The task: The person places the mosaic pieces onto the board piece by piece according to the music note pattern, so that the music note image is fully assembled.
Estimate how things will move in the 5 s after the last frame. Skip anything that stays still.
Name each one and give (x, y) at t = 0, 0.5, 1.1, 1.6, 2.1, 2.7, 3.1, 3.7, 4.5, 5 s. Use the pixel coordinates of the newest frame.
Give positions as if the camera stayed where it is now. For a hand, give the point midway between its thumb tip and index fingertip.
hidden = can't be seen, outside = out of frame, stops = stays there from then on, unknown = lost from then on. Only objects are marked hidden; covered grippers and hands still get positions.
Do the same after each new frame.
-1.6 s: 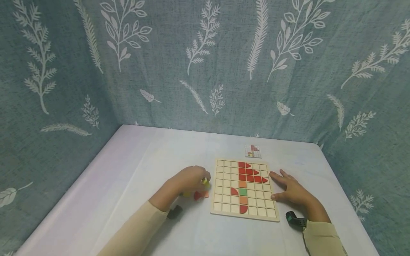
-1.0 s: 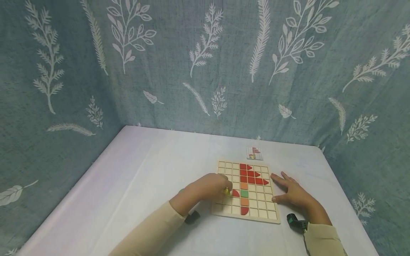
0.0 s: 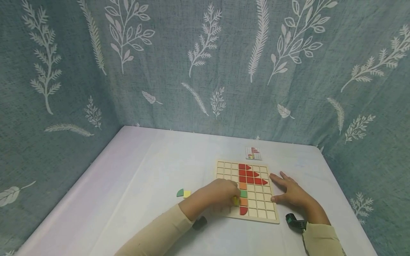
yellow square tile: (187, 193) (187, 193) (187, 193) hidden hidden (188, 193) (189, 193) (199, 192) (209, 191) (210, 187)
left hand: (231, 202) (233, 202) (227, 200) (210, 196) (191, 192) (183, 194) (184, 193) (194, 194) (202, 194) (202, 193)

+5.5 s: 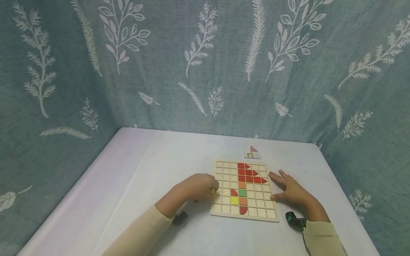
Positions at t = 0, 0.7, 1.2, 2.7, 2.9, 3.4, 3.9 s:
yellow square tile: (213, 191) (231, 203) (235, 208) hidden (236, 209) hidden hidden
left hand: (209, 194) (225, 205) (229, 209) (228, 209) (228, 207) (241, 215) (238, 215)

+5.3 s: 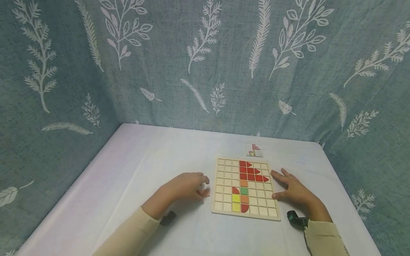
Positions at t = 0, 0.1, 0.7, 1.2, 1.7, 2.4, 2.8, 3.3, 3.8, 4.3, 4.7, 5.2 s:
red quarter-circle tile: (199, 193) (199, 193) (197, 187) (198, 186) (200, 183) (219, 184) (228, 187) stops
left hand: (200, 191) (197, 192) (192, 185) (194, 187) (196, 187) (215, 186) (223, 189) (224, 189) (225, 190) (221, 188) (214, 188) (205, 190)

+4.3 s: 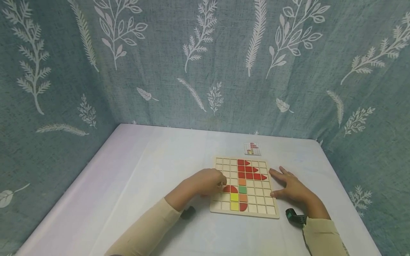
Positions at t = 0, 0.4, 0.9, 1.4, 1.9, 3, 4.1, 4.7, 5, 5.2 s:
orange square tile: hidden hidden hidden hidden (205, 190) (224, 193) (225, 196) stops
left hand: (219, 187) (212, 187) (203, 189) (199, 192) (200, 192) (218, 196) (219, 196) stops

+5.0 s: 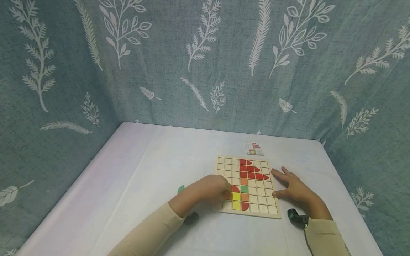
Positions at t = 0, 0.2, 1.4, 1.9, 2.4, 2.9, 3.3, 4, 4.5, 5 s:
green quarter-circle tile: (181, 189) (181, 189) hidden hidden (182, 186) (184, 185) (183, 187) (186, 184) (193, 187) (196, 184)
left hand: (223, 197) (224, 197) (210, 189) (193, 184) (179, 187) (180, 187) (179, 184) (182, 187) (186, 189) (190, 188)

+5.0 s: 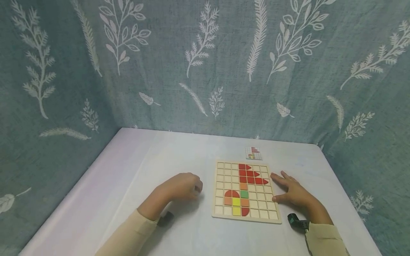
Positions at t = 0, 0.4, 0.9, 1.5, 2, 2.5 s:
green quarter-circle tile: (196, 189) (175, 189) (181, 190) (205, 196) (222, 208) (229, 209)
left hand: (189, 193) (171, 192) (173, 193) (199, 199) (215, 209) (220, 206)

